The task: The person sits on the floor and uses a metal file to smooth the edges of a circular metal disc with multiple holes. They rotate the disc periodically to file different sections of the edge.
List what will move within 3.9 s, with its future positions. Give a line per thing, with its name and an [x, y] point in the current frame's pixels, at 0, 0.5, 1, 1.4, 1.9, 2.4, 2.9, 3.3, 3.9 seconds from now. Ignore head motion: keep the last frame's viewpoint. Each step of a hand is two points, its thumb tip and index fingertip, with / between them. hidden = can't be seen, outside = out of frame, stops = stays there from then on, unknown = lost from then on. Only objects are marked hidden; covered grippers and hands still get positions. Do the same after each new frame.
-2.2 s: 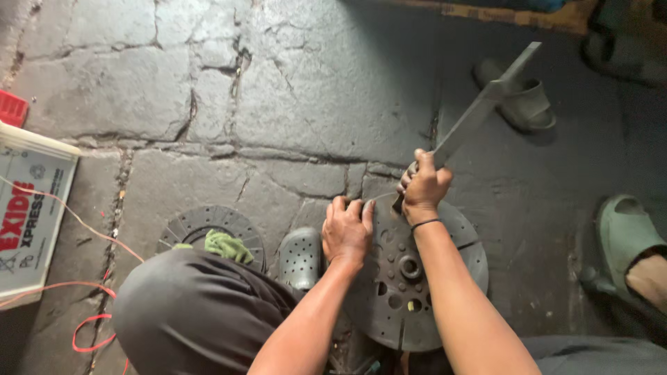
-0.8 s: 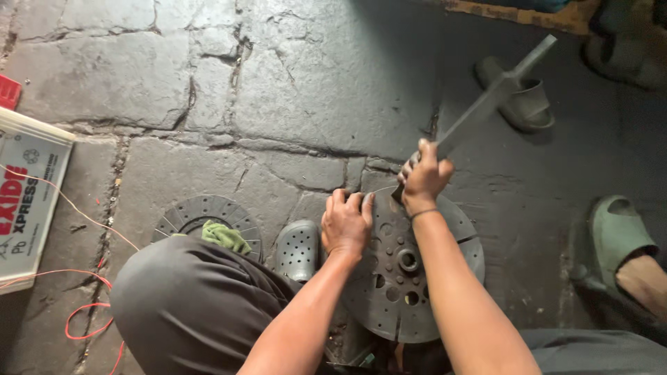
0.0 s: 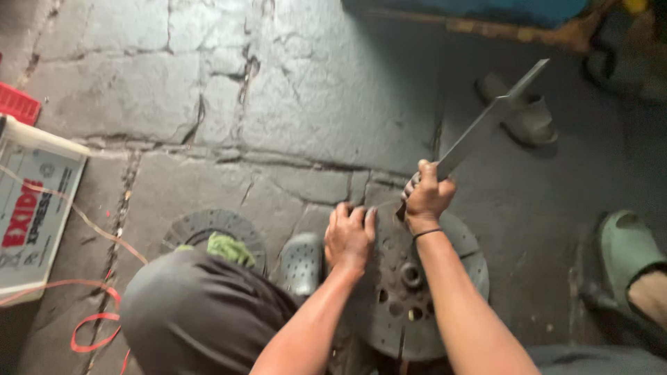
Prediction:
long flat metal file: [474, 134] [469, 136] [469, 132] [462, 134] [478, 136] [473, 129] [464, 132] [462, 144] [442, 132]
right hand: [425, 161]/[426, 176] [423, 160]/[423, 178] [424, 157]/[422, 176] [417, 164]/[416, 180] [426, 162]/[426, 181] [423, 158]/[423, 174] [421, 160]/[422, 176] [415, 174]/[419, 190] [409, 164]/[410, 179]

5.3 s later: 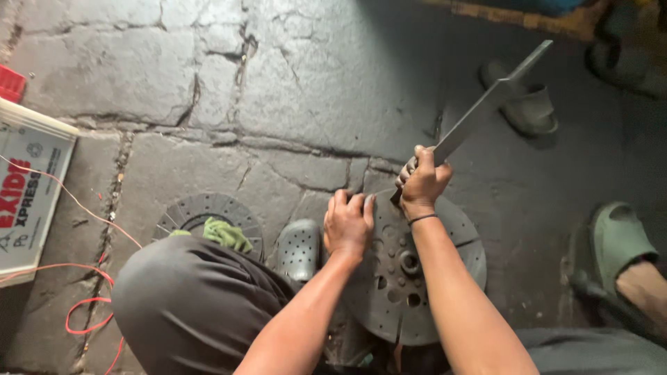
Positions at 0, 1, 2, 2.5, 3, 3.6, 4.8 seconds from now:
long flat metal file: [472, 119] [459, 109] [458, 109] [451, 110] [444, 114] [467, 118] [471, 119]
right hand: [421, 146]/[423, 164] [413, 142]/[415, 156] [414, 142]/[414, 159] [412, 144]/[414, 158] [408, 147]/[409, 164] [419, 148]/[420, 168] [423, 152]/[423, 170]

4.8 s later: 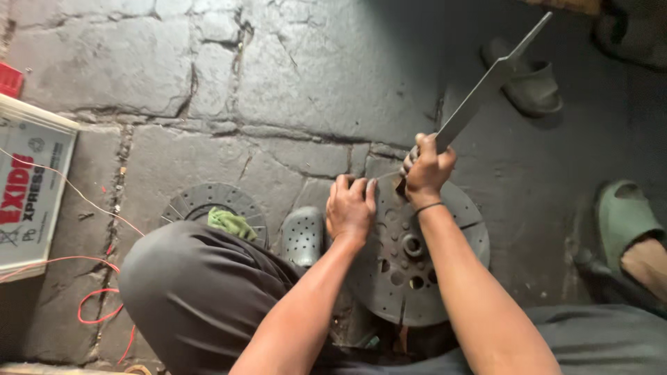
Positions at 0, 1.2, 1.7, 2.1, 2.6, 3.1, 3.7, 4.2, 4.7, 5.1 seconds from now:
long flat metal file: [472, 101] [470, 98] [472, 100] [454, 97] [465, 103] [469, 99] [469, 108] [513, 172] [524, 182] [519, 184]
left hand: [371, 186]/[364, 186] [371, 186]/[364, 185] [372, 190]/[366, 190] [372, 189]/[365, 188] [371, 186]/[364, 188] [370, 190]/[364, 189] [384, 195]/[361, 188] [393, 189]/[365, 177] [388, 203]/[361, 170] [348, 144]/[342, 150]
right hand: [423, 136]/[424, 154] [420, 131]/[422, 151] [424, 135]/[420, 152] [412, 131]/[411, 148] [420, 136]/[420, 153] [421, 130]/[421, 151] [430, 144]/[434, 159] [521, 214]/[534, 231] [523, 226]/[536, 245] [517, 226]/[530, 245]

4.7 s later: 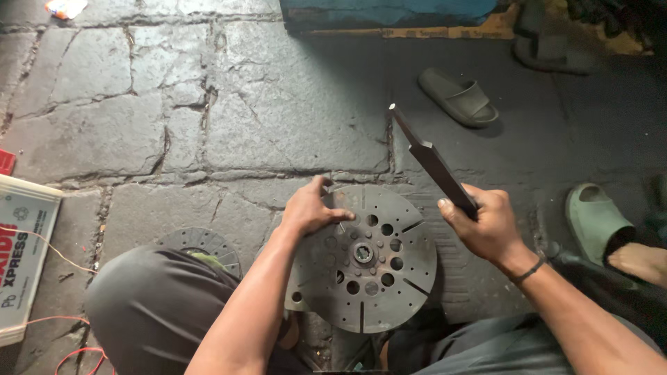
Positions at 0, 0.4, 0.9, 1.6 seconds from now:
long flat metal file: [436, 167] [433, 169] [425, 171] [417, 171]
left hand: [349, 211]/[325, 188] [313, 169]/[311, 176] [316, 166]/[313, 181] [314, 180]/[312, 181]
right hand: [442, 201]/[458, 216] [438, 203]/[454, 218] [431, 205]/[446, 219] [425, 207]/[441, 220]

